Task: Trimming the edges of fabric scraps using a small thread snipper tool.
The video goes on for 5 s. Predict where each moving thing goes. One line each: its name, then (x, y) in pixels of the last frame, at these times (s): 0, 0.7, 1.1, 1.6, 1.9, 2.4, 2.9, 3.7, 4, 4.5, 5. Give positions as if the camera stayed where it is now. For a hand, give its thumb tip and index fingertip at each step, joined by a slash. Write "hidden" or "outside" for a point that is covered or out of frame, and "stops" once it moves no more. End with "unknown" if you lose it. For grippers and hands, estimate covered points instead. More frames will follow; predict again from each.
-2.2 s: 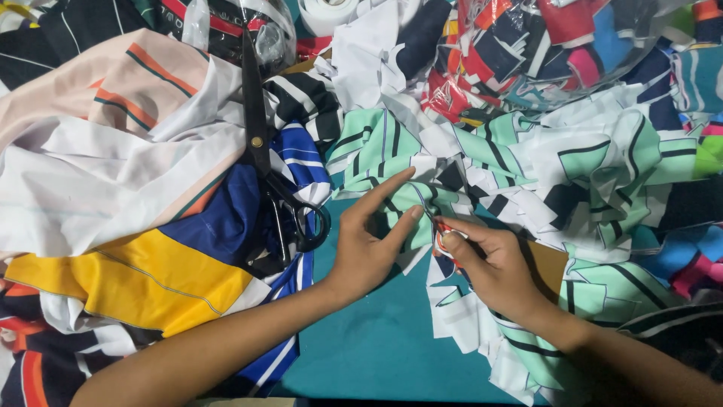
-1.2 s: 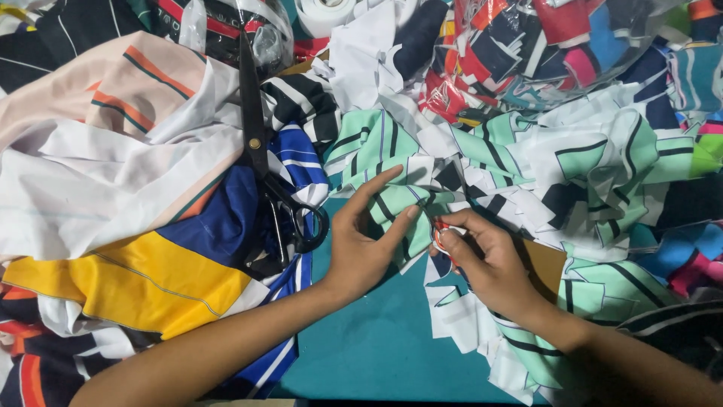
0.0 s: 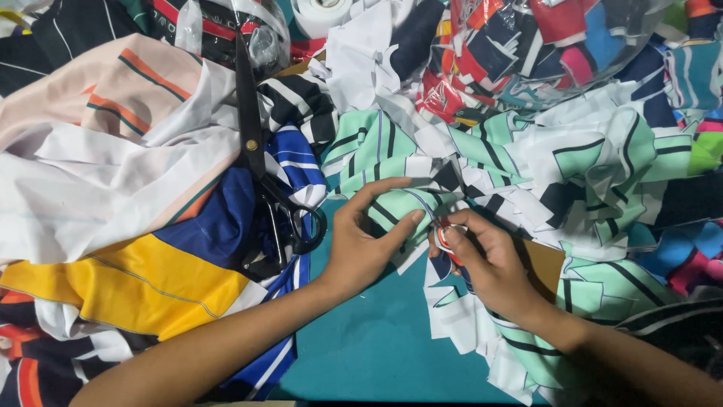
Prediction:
mint green striped fabric piece: (395, 197) (394, 200) (393, 200) (393, 203) (394, 202) (395, 204) (397, 205) (398, 205) (402, 207) stops
left hand: (419, 215)/(407, 177) (417, 214)/(409, 184) (416, 215)/(409, 186) (418, 213)/(413, 193) (411, 209)/(408, 190) (416, 216)/(415, 192) (418, 219)/(415, 192) (421, 220)/(417, 186) (422, 224)/(420, 187) (424, 227)/(421, 188) (426, 230)/(425, 190)

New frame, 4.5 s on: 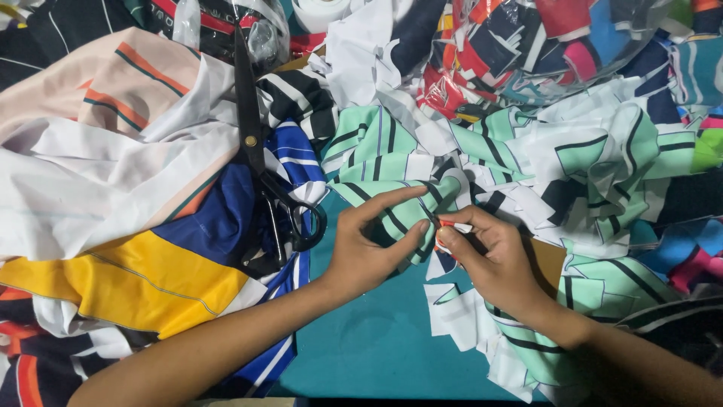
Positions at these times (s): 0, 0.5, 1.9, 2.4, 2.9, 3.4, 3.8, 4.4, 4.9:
left hand: (425, 224)/(423, 185) (428, 227)/(426, 187) (436, 234)/(434, 183) (436, 236)/(435, 176) (437, 239)/(438, 179) (438, 244)/(438, 175) (416, 213)/(402, 162) (428, 227)/(415, 171) (429, 231)/(423, 178)
right hand: (447, 229)/(436, 222) (448, 231)/(436, 225) (450, 229)/(440, 227) (448, 226)/(438, 228) (448, 225)/(441, 231) (450, 225)/(442, 230) (452, 224)/(443, 226) (445, 230)/(440, 238) (446, 230)/(439, 240)

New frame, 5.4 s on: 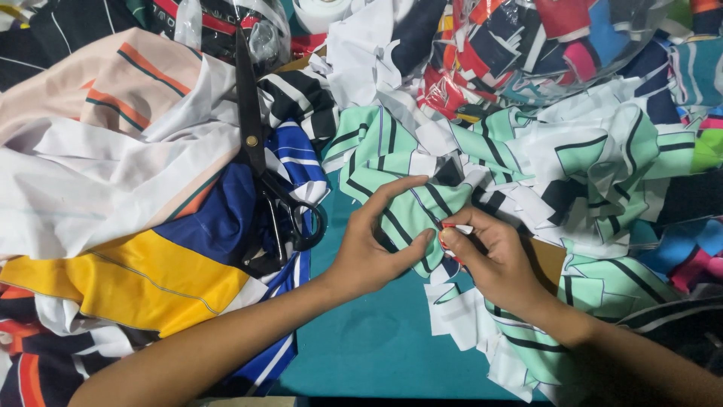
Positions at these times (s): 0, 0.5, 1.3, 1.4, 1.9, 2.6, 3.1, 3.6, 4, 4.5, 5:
left hand: (429, 233)/(424, 176) (429, 235)/(424, 170) (433, 240)/(427, 168) (433, 243)/(430, 171) (433, 244)/(430, 172) (434, 245)/(433, 171) (434, 248)/(435, 172) (436, 250)/(433, 168) (437, 251)/(434, 171) (436, 252)/(436, 171) (416, 210)/(410, 167)
right hand: (449, 231)/(439, 238) (451, 229)/(441, 233) (453, 227)/(440, 226) (454, 226)/(439, 225) (454, 226)/(441, 225) stops

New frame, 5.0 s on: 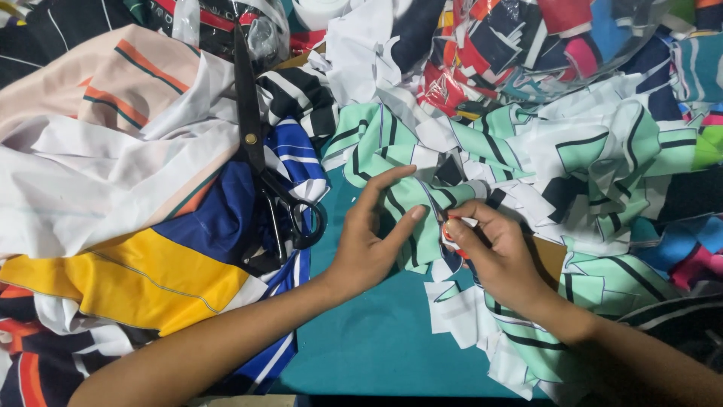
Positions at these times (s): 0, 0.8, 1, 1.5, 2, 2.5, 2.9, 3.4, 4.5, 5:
mint green striped fabric piece: (407, 192) (410, 194) (410, 195) (411, 196) (411, 196) (411, 196) (412, 198) (413, 199) (416, 204) (411, 195)
left hand: (416, 209)/(410, 166) (433, 231)/(421, 172) (432, 230)/(420, 169) (436, 235)/(425, 170) (435, 236)/(425, 167) (435, 236)/(425, 167) (438, 241)/(428, 170) (439, 244)/(433, 170) (443, 257)/(443, 170) (421, 209)/(419, 173)

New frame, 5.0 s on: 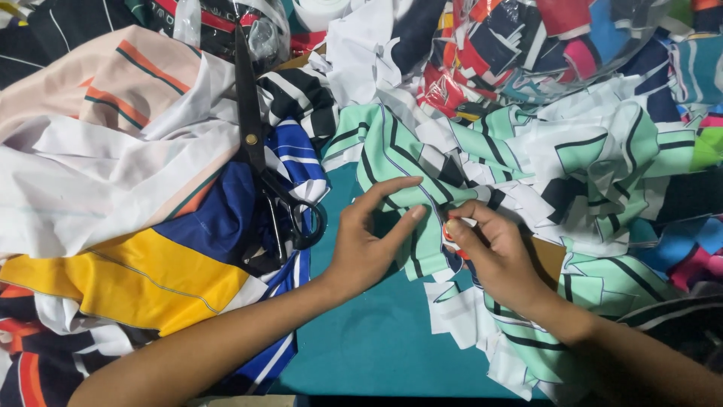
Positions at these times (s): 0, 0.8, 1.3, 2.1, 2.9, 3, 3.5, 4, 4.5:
left hand: (420, 209)/(418, 174) (430, 226)/(426, 180) stops

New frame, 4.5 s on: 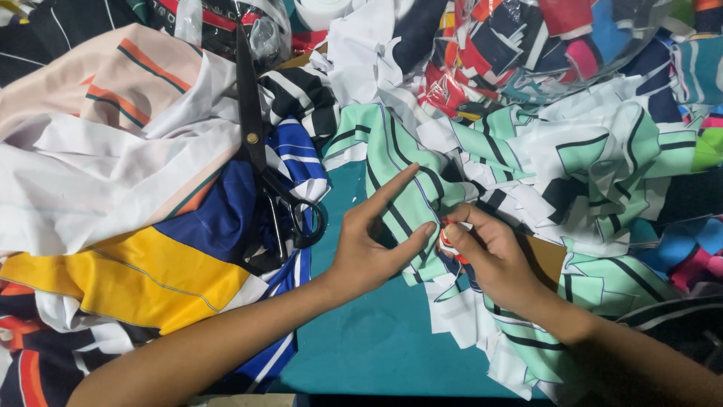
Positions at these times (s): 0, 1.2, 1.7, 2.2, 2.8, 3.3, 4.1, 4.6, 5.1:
left hand: (431, 226)/(412, 164) (435, 230)/(421, 167) (437, 232)/(426, 167) (438, 235)/(429, 169) (441, 240)/(432, 170) (418, 208)/(410, 167) (417, 206)/(405, 180) (417, 212)/(402, 187) (417, 213)/(398, 192)

